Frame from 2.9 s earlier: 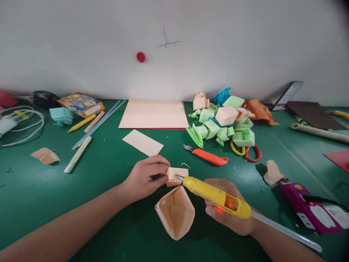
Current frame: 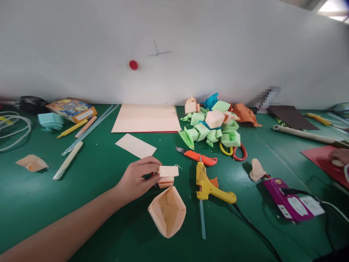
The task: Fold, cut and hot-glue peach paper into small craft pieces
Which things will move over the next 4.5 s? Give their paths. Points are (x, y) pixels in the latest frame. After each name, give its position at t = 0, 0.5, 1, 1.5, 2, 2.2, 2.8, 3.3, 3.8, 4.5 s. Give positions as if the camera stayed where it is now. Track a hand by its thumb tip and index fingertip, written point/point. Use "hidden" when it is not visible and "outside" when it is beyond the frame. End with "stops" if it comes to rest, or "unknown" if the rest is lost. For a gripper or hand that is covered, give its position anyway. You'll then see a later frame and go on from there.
yellow hot glue gun: (206, 186) (206, 186) (206, 186) (210, 184) (227, 166) (213, 171) (205, 181) stops

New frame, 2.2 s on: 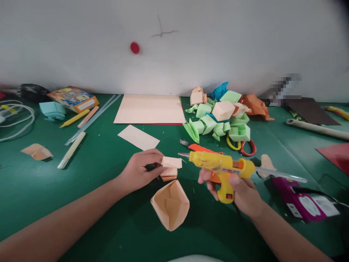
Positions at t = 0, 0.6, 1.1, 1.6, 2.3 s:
yellow hot glue gun: (224, 167) (211, 177) stops
right hand: (232, 175)/(206, 181) (211, 184)/(199, 192) (212, 182)/(203, 195) (213, 180)/(205, 194) (213, 181)/(209, 197)

